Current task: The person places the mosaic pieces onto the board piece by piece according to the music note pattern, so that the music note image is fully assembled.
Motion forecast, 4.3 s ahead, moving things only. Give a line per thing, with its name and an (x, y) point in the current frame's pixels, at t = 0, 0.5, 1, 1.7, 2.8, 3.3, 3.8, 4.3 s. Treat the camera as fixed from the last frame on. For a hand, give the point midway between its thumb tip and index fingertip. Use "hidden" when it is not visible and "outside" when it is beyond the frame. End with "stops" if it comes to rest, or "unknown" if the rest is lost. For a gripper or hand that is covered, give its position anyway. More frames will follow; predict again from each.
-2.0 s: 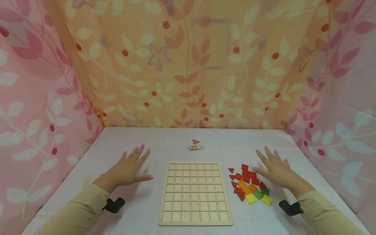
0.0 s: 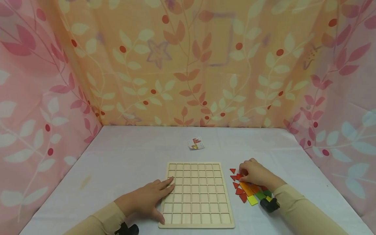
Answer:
red square tile: (239, 177) (239, 177) (237, 168) (202, 164) (195, 165) stops
left hand: (169, 204) (171, 198) (172, 196) (172, 196) (174, 199) stops
right hand: (239, 180) (239, 180) (234, 173) (201, 164) (194, 164) (194, 165) (195, 166) (202, 161)

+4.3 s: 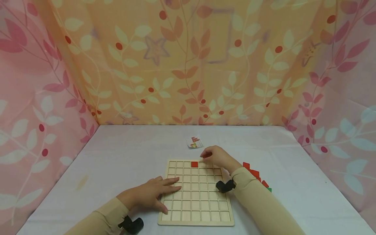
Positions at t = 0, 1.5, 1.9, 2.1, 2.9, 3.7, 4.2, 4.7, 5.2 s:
red triangle tile: (233, 168) (233, 168) (232, 170) (232, 170) (219, 164) (201, 165) stops
right hand: (201, 160) (232, 171) (232, 171) (232, 171) (218, 165) (201, 165) stops

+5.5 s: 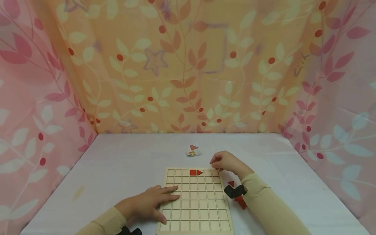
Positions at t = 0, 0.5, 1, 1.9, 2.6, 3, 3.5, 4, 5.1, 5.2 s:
red square tile: (244, 173) (244, 173) (245, 172) (238, 166) (207, 172) (195, 177) stops
right hand: (211, 166) (234, 169) (244, 174) (237, 168) (207, 172) (196, 176) (194, 178) (200, 175) (248, 180) (249, 181)

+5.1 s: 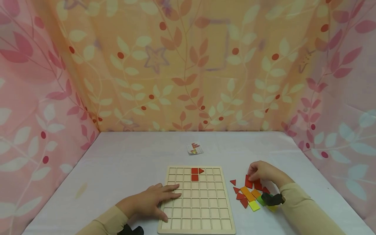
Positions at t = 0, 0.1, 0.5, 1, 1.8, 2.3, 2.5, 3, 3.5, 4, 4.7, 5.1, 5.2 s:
red square tile: (248, 178) (248, 178) (248, 177) (248, 176) (217, 171) (203, 175) stops
right hand: (250, 179) (251, 180) (250, 180) (248, 179) (216, 171) (203, 174) (203, 176) (203, 177) (205, 177) (228, 174) (235, 185) stops

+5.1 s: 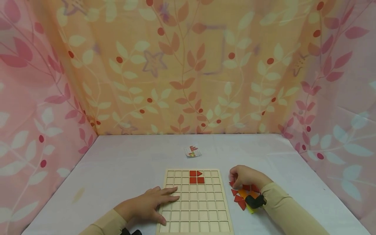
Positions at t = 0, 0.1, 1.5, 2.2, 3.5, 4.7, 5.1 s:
red triangle tile: (231, 184) (232, 184) (208, 179) stops
red square tile: (247, 187) (247, 187) (247, 187) (247, 187) (247, 187) (240, 180) (223, 174)
right hand: (233, 187) (233, 186) (208, 180) (208, 181) (246, 185) (241, 181) (223, 174)

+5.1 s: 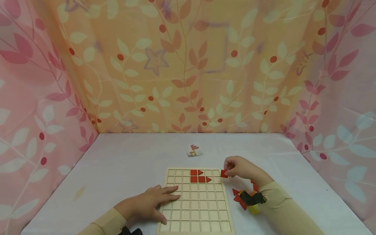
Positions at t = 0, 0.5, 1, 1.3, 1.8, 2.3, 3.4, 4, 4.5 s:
red square tile: (224, 174) (202, 179) (195, 185) stops
right hand: (225, 174) (204, 179) (195, 183) (194, 185) (195, 186) (203, 179) (254, 180) (255, 182) (256, 184)

